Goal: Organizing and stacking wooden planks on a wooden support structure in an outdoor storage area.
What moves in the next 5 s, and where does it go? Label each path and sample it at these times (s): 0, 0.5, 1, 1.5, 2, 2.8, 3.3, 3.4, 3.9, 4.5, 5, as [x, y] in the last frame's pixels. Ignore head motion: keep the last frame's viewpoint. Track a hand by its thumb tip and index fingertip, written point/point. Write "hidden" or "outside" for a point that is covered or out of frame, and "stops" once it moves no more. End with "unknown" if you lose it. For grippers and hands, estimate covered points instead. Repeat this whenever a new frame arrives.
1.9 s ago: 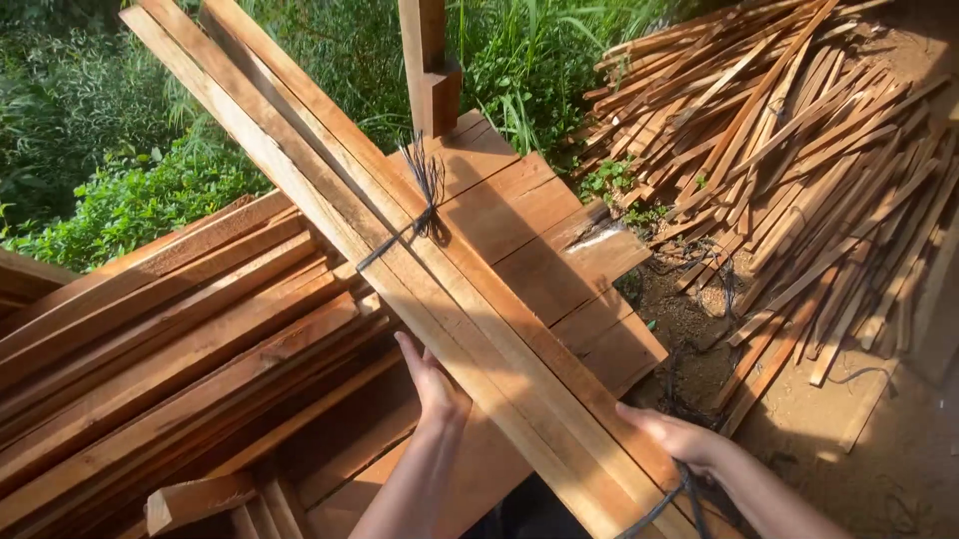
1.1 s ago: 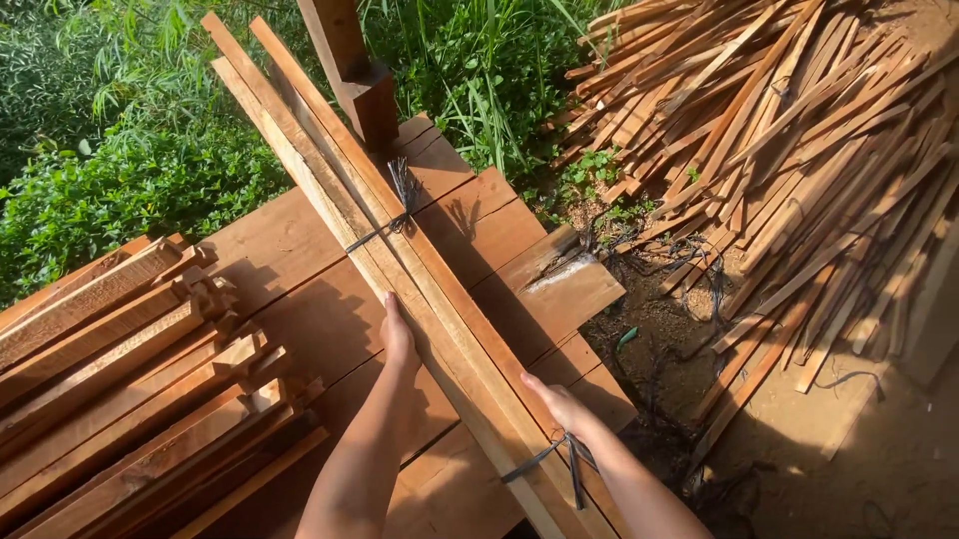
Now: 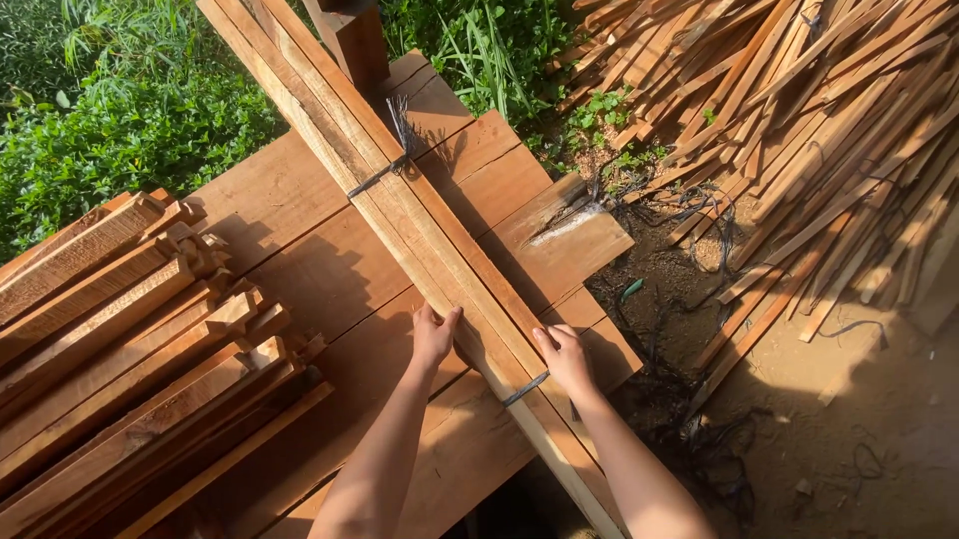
tied bundle of wooden planks: [450, 280] [446, 283] [440, 282] [426, 291] [421, 299] [451, 282] [474, 298] stops
left hand: [461, 312]/[432, 299] [491, 364]/[457, 347] [504, 395]/[458, 392] [515, 426]/[473, 425] [480, 420]/[445, 407] [459, 338]/[433, 320] [313, 436]/[261, 415] [276, 474]/[220, 448] outside outside outside
right hand: [537, 334]/[542, 336] [593, 405]/[596, 423] [560, 426]/[576, 438] [554, 424]/[569, 435] [549, 431]/[567, 413] [511, 365]/[545, 319] [491, 379]/[516, 326] [452, 405]/[473, 351] outside outside outside

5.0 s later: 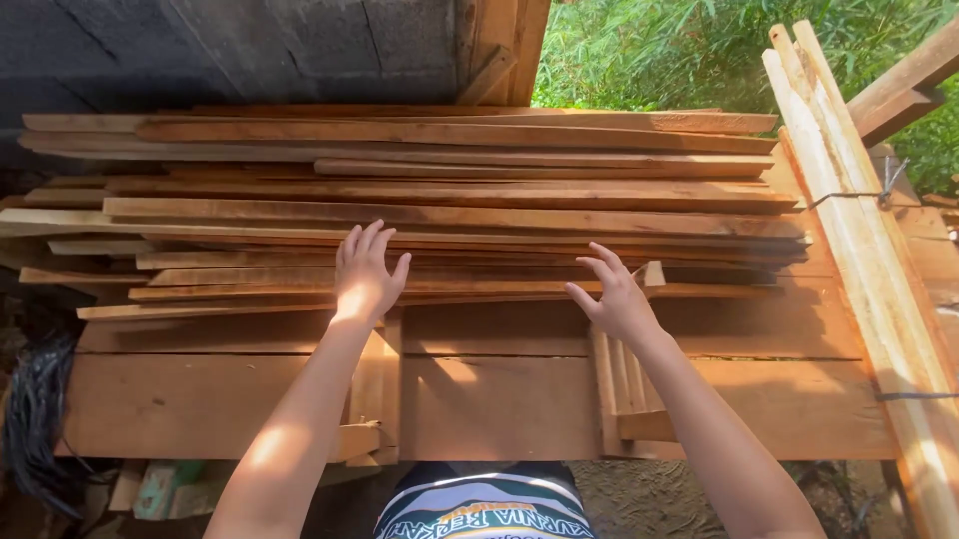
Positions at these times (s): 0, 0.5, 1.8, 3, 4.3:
light brown wooden plank: [454, 217] [454, 217] [478, 238] [494, 399] [496, 414]
orange-brown wooden plank with a split end: [454, 192] [454, 192] [454, 192] [454, 192] [478, 190]
left hand: [407, 255]/[392, 231] [403, 251]/[389, 226] [448, 251]/[442, 228] [467, 411]/[456, 396] [459, 209]/[442, 185]
right hand: [569, 288]/[579, 260] [540, 271]/[549, 247] [569, 260]/[569, 233] [527, 401]/[535, 394] [529, 203]/[545, 175]

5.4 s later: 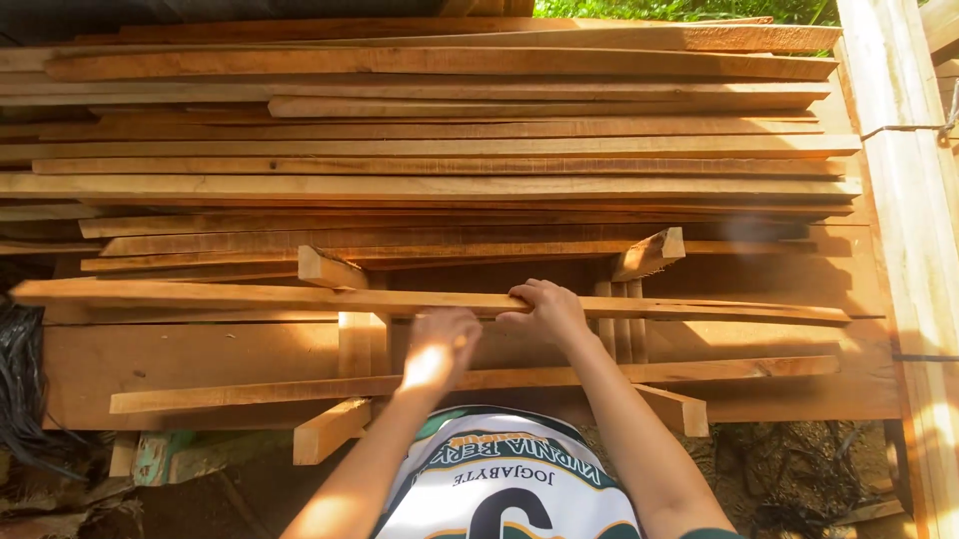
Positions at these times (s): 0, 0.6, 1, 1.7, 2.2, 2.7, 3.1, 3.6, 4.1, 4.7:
orange-brown wooden plank with a split end: [457, 302] [483, 346] [483, 361] [477, 361] [483, 368] stops
pale yellow wooden plank: [442, 166] [442, 166] [442, 166] [442, 166] [442, 166] [443, 164] [465, 154] [461, 250] [421, 320] [465, 355]
left hand: [480, 335]/[478, 329] [467, 379]/[455, 331] [461, 380]/[449, 350] [462, 383]/[444, 355] [461, 207]/[445, 186] [447, 205]/[416, 168] [428, 180]/[422, 148] [441, 273]/[431, 241] [448, 341]/[443, 311] [455, 365]/[443, 345]
right hand: [504, 317]/[512, 295] [511, 347]/[522, 338] [502, 361]/[523, 357] [498, 362]/[524, 356] [493, 179]/[514, 146] [494, 188]/[517, 166] [499, 177]/[512, 146] [519, 271]/[529, 242] [517, 342]/[520, 317] [518, 359]/[527, 342]

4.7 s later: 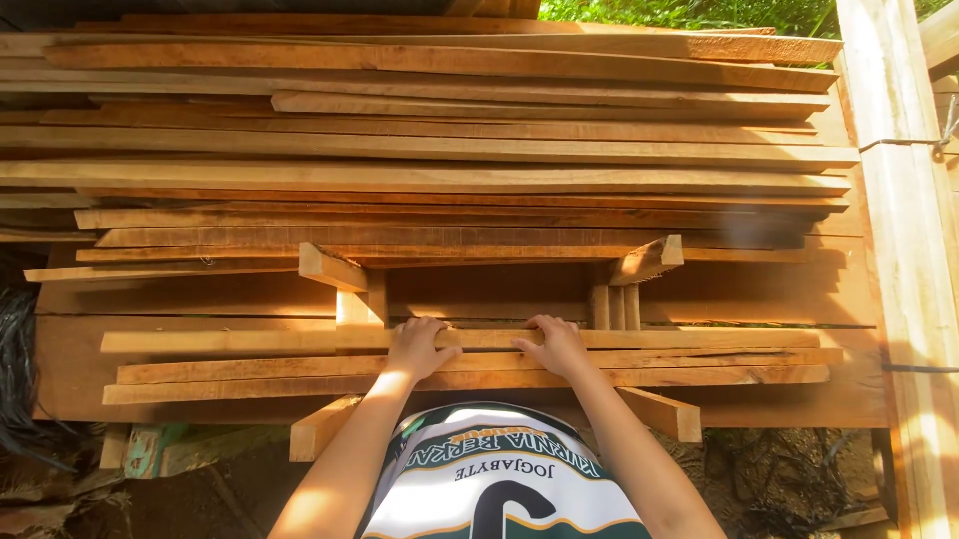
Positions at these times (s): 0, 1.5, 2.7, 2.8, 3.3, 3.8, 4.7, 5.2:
light brown wooden plank: [472, 380] [472, 380] [472, 380] [472, 380] [472, 380] [472, 380] [467, 316] [472, 288]
darker saw-marked wooden plank: [450, 252] [449, 211] [487, 292] [483, 294] [481, 314] [475, 313] [480, 313] [483, 313]
left hand: [456, 350]/[444, 331] [402, 221]/[396, 198] [474, 375]/[470, 338] [476, 384]/[470, 341] [457, 383]/[470, 340] [461, 363]/[471, 346] [462, 342]/[469, 312] [466, 371]/[473, 327]
right hand: [518, 344]/[528, 329] [546, 234]/[549, 208] [496, 303]/[509, 280] [493, 303]/[507, 282] [490, 322]/[508, 308] [490, 350]/[498, 316] [512, 336]/[513, 310] [497, 298]/[502, 277]

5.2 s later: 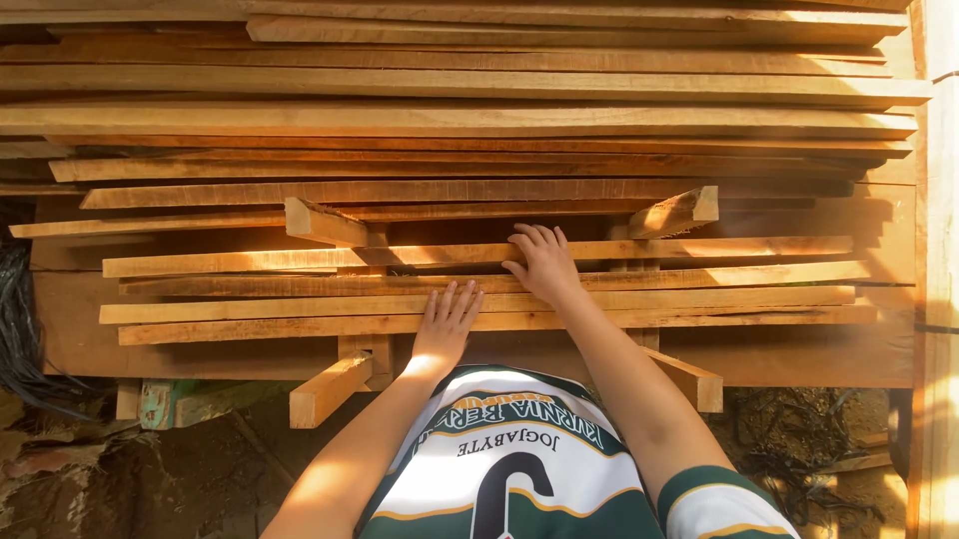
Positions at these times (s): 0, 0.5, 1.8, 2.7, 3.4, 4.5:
pale yellow wooden plank: [479, 304] [479, 320] [477, 324] [483, 337] [475, 339] [482, 335]
left hand: [472, 340]/[480, 295] [474, 345]/[481, 306] [459, 333]/[462, 316] [471, 351]/[474, 327] [474, 347]/[452, 310] [473, 337]/[454, 305]
right hand: [505, 266]/[511, 243] [507, 336]/[514, 306] [526, 330]/[523, 312] [514, 325]/[516, 297] [494, 325]/[518, 314] [501, 322]/[512, 303]

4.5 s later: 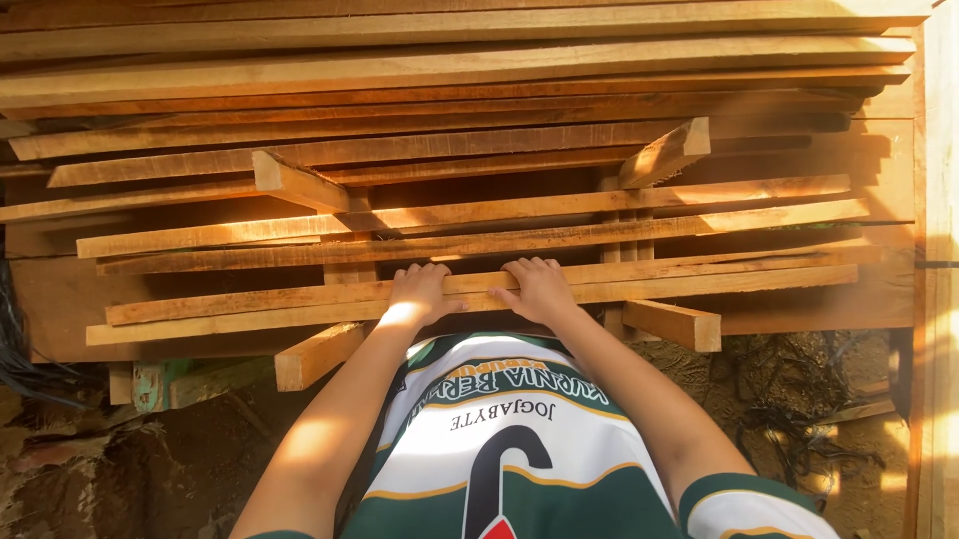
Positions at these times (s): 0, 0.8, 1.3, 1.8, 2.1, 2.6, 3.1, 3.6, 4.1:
left hand: [467, 304]/[447, 273] [471, 307]/[442, 278] [443, 298]/[458, 270] [459, 318]/[458, 276] [455, 310]/[464, 263] [463, 314]/[451, 248] [468, 312]/[452, 252] [471, 311]/[456, 253] [462, 315]/[455, 245]
right hand: [494, 287]/[505, 267] [482, 297]/[514, 273] [483, 282]/[511, 276] [487, 288]/[503, 272] [495, 247]/[506, 229] [487, 261]/[510, 249] [486, 261]/[509, 246] [485, 260]/[503, 239] [472, 260]/[507, 247]

